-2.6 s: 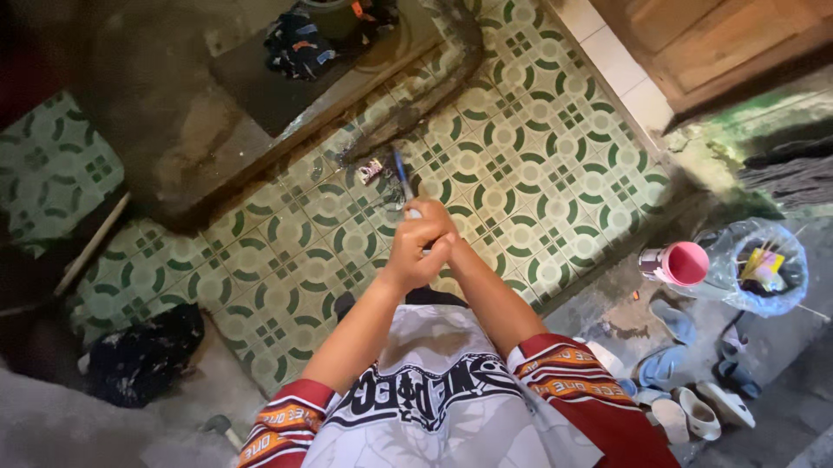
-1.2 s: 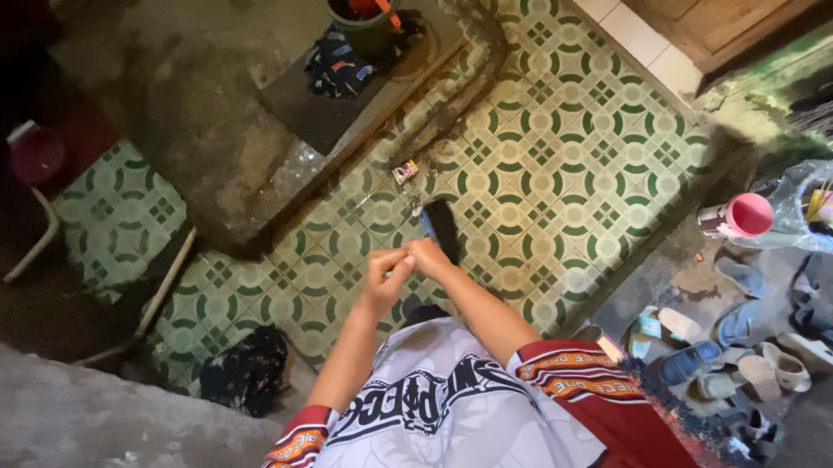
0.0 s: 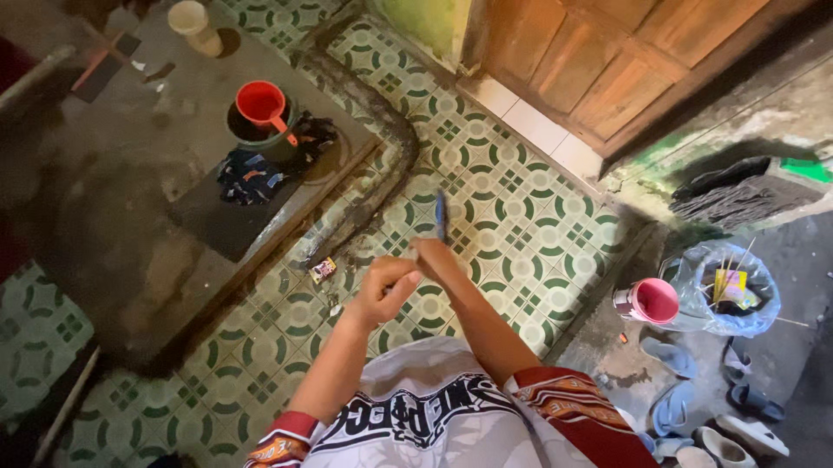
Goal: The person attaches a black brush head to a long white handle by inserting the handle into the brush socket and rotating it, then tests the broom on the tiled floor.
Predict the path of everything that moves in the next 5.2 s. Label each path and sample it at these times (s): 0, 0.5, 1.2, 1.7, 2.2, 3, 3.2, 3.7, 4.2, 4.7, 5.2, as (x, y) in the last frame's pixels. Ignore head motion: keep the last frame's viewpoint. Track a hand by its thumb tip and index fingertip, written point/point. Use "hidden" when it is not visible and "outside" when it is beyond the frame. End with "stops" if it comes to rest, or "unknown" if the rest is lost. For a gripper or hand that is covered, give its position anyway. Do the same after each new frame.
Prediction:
broom with white handle and blue-black brush head: (440, 218) (427, 227) (452, 202) (444, 96) (391, 28) outside outside (377, 51) (439, 108) (445, 170) (472, 151)
left hand: (414, 277)/(409, 287) (428, 273)/(418, 284) (426, 236)/(410, 250) (422, 144)/(410, 163) (423, 59)/(420, 80) outside outside/(347, 6) (416, 74)/(421, 92) (439, 133)/(438, 155) (464, 181)/(467, 199) (473, 192)/(488, 210)
right hand: (414, 259)/(410, 249) (402, 257)/(404, 249) (420, 236)/(420, 224) (423, 140)/(423, 138) (399, 88)/(401, 93) (357, 41)/(349, 36) (368, 58)/(362, 54) (415, 120)/(410, 115) (441, 164)/(442, 158) (445, 216)/(446, 213) (455, 207)/(463, 208)

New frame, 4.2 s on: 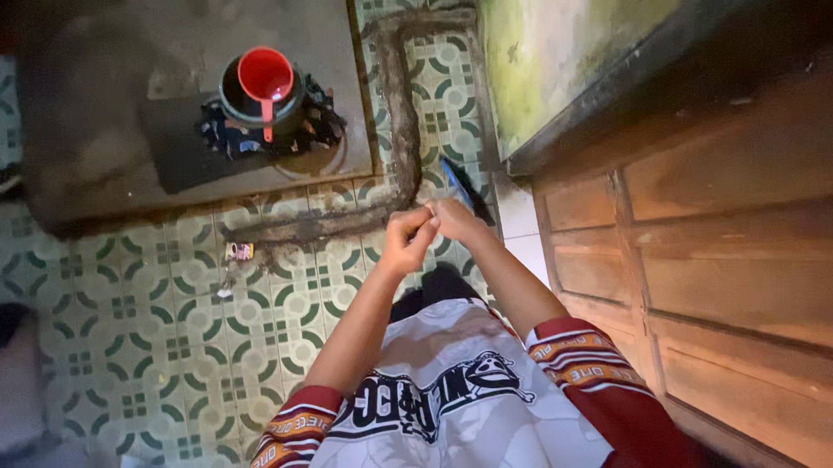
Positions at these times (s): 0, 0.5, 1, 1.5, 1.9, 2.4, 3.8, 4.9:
broom with white handle and blue-black brush head: (454, 186) (421, 241) (455, 240) (483, 235) (407, 237) (420, 230) (381, 291) (350, 329)
left hand: (434, 219)/(421, 234) (423, 277)/(414, 292) (424, 288)/(426, 310) (442, 271)/(438, 298) (391, 243)/(381, 264) (370, 262)/(360, 280) (390, 419)/(376, 421) (324, 419)/(314, 415)
right hand: (425, 223)/(430, 219) (395, 269)/(398, 266) (410, 265)/(416, 269) (435, 252)/(438, 251) (373, 254)/(375, 249) (380, 253)/(388, 251) (358, 341)/(359, 334) (332, 336)/(335, 339)

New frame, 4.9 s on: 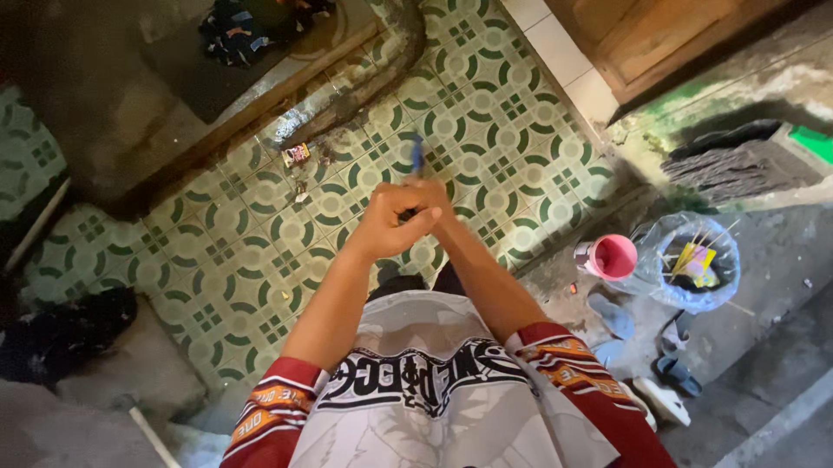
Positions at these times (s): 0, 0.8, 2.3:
broom with white handle and blue-black brush head: (416, 159) (376, 144) (323, 54)
left hand: (432, 211)/(421, 218) (396, 179)/(389, 183) (328, 44)/(332, 74)
right hand: (402, 198)/(407, 202) (364, 190)/(366, 187) (327, 120)/(329, 114)

